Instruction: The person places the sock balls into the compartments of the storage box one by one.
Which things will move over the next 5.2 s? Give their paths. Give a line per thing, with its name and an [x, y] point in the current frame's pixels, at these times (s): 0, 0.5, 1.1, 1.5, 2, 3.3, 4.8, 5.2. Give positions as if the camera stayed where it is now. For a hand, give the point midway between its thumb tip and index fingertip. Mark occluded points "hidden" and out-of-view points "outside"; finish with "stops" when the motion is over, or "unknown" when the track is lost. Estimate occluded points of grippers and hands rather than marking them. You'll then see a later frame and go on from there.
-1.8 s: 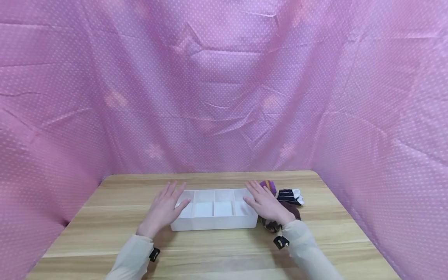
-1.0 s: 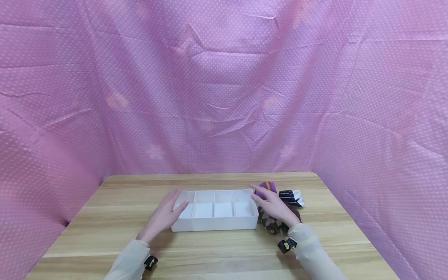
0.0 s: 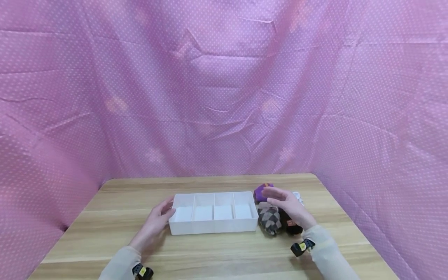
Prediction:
dark brown sock ball with orange label: [289, 220] [289, 220] [289, 220] [289, 220] [292, 217] [290, 209] [275, 199] [269, 198]
right hand: [263, 195] [277, 197] [284, 206] [285, 211] [283, 213] [282, 206] [266, 196] [260, 194]

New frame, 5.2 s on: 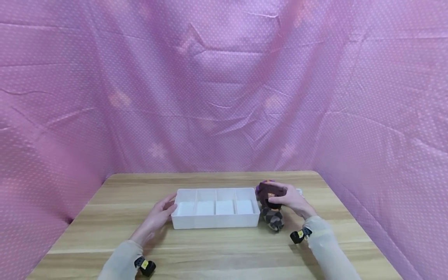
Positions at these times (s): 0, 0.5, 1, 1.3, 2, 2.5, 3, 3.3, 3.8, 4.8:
dark brown sock ball with orange label: [271, 195] [265, 196] [258, 197] [254, 195] [248, 194] [249, 197] [246, 203] stops
right hand: [262, 191] [256, 192] [250, 192] [246, 191] [240, 190] [241, 192] [242, 193] [243, 191] [250, 191] [261, 202]

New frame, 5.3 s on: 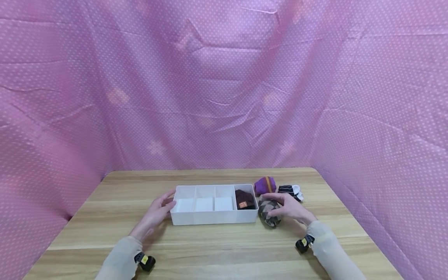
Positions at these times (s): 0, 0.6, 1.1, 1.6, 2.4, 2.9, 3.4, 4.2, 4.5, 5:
gray-brown argyle sock ball: [270, 211] [271, 213] [273, 214] [272, 213] [271, 207] [268, 201] [264, 195] [253, 194] [247, 194] [238, 194]
right hand: [262, 205] [263, 208] [264, 211] [263, 209] [265, 202] [262, 196] [257, 190] [246, 189] [241, 188] [231, 188]

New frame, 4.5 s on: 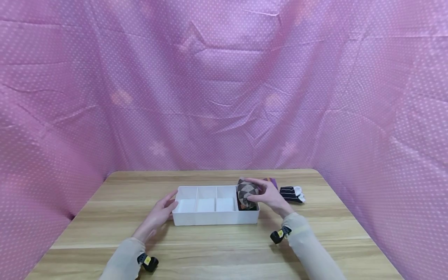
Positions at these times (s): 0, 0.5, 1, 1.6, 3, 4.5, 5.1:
gray-brown argyle sock ball: [249, 194] [239, 194] [232, 195] [228, 197] [228, 200] stops
right hand: [242, 188] [233, 188] [225, 191] [221, 193] [222, 196] [236, 188] [244, 188]

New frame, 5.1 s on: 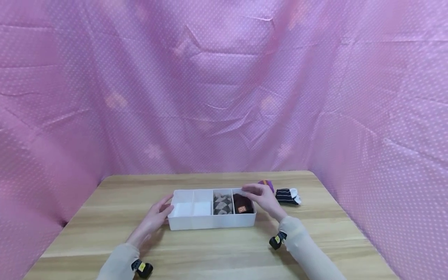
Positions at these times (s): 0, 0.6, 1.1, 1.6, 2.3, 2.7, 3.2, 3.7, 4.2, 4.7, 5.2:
right hand: [241, 191] [251, 188] [260, 191] [272, 190] [280, 186] [279, 188] [280, 192] [284, 194] [279, 194] stops

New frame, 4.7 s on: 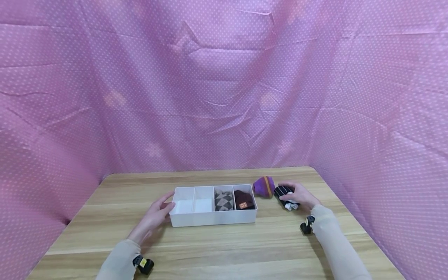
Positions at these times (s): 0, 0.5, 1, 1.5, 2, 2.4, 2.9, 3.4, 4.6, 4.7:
black and white striped sock ball: [287, 197] [287, 197] [289, 196] [287, 193] [282, 190] [273, 189] [259, 189] [246, 189] [220, 190] [219, 190]
right hand: [276, 191] [278, 191] [279, 189] [278, 184] [274, 181] [265, 180] [251, 179] [239, 179] [215, 181] [214, 181]

